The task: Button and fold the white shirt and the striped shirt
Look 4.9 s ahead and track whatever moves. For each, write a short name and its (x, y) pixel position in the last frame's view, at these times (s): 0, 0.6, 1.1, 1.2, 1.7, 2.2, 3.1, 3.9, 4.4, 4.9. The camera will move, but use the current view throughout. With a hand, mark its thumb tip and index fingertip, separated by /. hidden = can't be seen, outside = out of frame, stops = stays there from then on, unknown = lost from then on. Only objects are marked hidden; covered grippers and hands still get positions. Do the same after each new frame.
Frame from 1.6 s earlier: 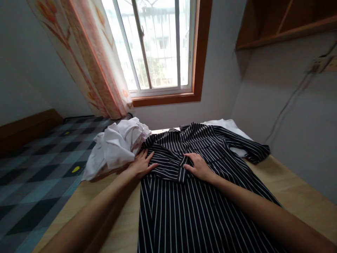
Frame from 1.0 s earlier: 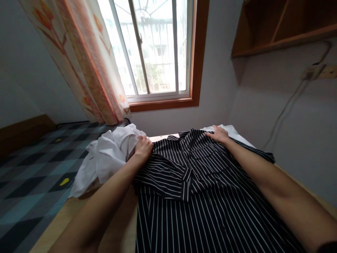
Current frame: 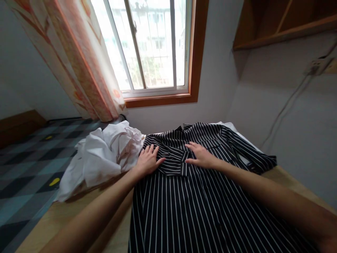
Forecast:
black striped shirt: (199, 186) (202, 196) (203, 198) (201, 196) (198, 184) (199, 179) (207, 197) (212, 198) (216, 198) (211, 196)
left hand: (164, 157)/(158, 146) (156, 182)/(157, 164) (153, 155)/(148, 153) (156, 147)/(152, 143) (164, 139)/(160, 140) (168, 130)/(164, 130) (162, 161)/(156, 150) (200, 173)/(198, 159) (204, 180)/(203, 164) (212, 174)/(202, 159)
right hand: (187, 159)/(185, 144) (182, 167)/(181, 164) (183, 172)/(179, 170) (184, 162)/(180, 157) (196, 129)/(199, 127) (209, 124)/(207, 121) (179, 186)/(178, 166) (271, 135)/(271, 138) (265, 120)/(252, 110) (226, 142)/(228, 136)

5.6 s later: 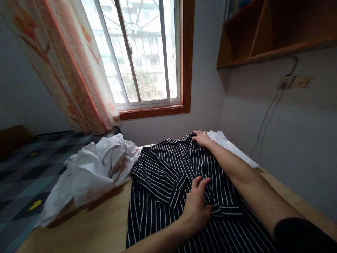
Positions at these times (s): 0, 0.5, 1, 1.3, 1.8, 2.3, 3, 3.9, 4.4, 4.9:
black striped shirt: (195, 197) (196, 199) (203, 204) (203, 204) (203, 204) (203, 204) (203, 204) (203, 204) (203, 204) (198, 205)
left hand: (207, 211)/(210, 180) (184, 174)/(188, 163) (202, 209)/(204, 187) (196, 212)/(201, 189) (186, 203)/(187, 182) (170, 172)/(166, 161) (152, 183)/(149, 177) outside outside (147, 163)/(142, 156)
right hand: (199, 140)/(193, 139) (206, 131)/(205, 128) (197, 153)/(199, 146) (193, 167)/(193, 155) (195, 192)/(192, 174) (189, 199)/(187, 178) outside outside (226, 251)/(215, 228) outside

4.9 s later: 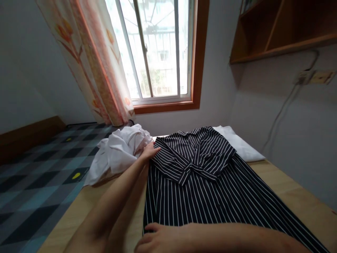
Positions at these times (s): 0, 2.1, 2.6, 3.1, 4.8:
black striped shirt: (203, 188) (209, 186) (215, 186) (200, 177) (200, 177)
left hand: (160, 148)/(155, 142) (166, 134)/(164, 132) (185, 133)/(184, 132) (194, 160)/(195, 152) (184, 186)/(192, 176)

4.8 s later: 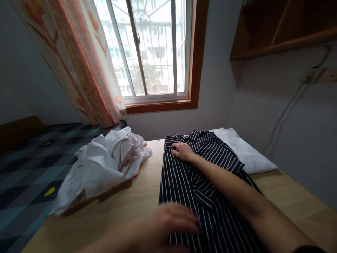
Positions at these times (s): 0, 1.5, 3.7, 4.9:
black striped shirt: (203, 193) (203, 193) (195, 196) (195, 179)
left hand: (188, 221)/(197, 202) (179, 142)/(174, 138) (191, 170)/(192, 163) (192, 130)/(192, 132)
right hand: (173, 151)/(172, 145) (181, 153)/(179, 148) outside/(190, 239) (200, 139)/(198, 132)

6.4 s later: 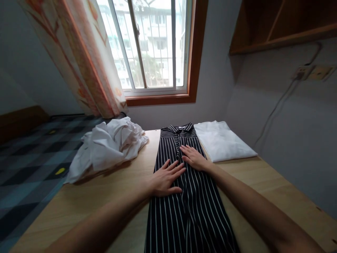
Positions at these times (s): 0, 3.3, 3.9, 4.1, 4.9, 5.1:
left hand: (182, 194)/(188, 172) (160, 156)/(159, 156) (167, 138)/(165, 132) (171, 146)/(169, 141) (173, 151)/(168, 143) (179, 196)/(180, 171)
right hand: (183, 157)/(180, 148) (198, 154)/(198, 149) (180, 131)/(182, 126) (171, 141)/(174, 139) (181, 154)/(187, 143) (179, 184)/(181, 161)

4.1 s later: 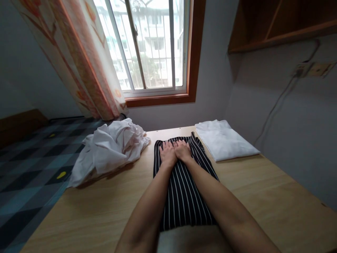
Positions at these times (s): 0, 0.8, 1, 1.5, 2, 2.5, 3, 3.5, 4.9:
black striped shirt: (182, 183) (182, 183) (182, 183) (182, 183) (186, 182) (214, 143) (224, 132) (222, 135) (228, 140)
left hand: (174, 146)/(171, 141) (176, 151)/(170, 143) (184, 195)/(184, 171) (168, 192)/(165, 171) (170, 166)/(168, 162) (191, 143)/(182, 124) (206, 134)/(197, 127) (217, 159)/(210, 148) unknown
right hand: (174, 141)/(176, 139) (184, 153)/(190, 142) (184, 184)/(184, 160) (205, 172)/(204, 159) (196, 161)/(196, 155) (231, 132)/(220, 118) (238, 125)/(242, 122) (242, 139)/(245, 132) (209, 158)/(207, 152)

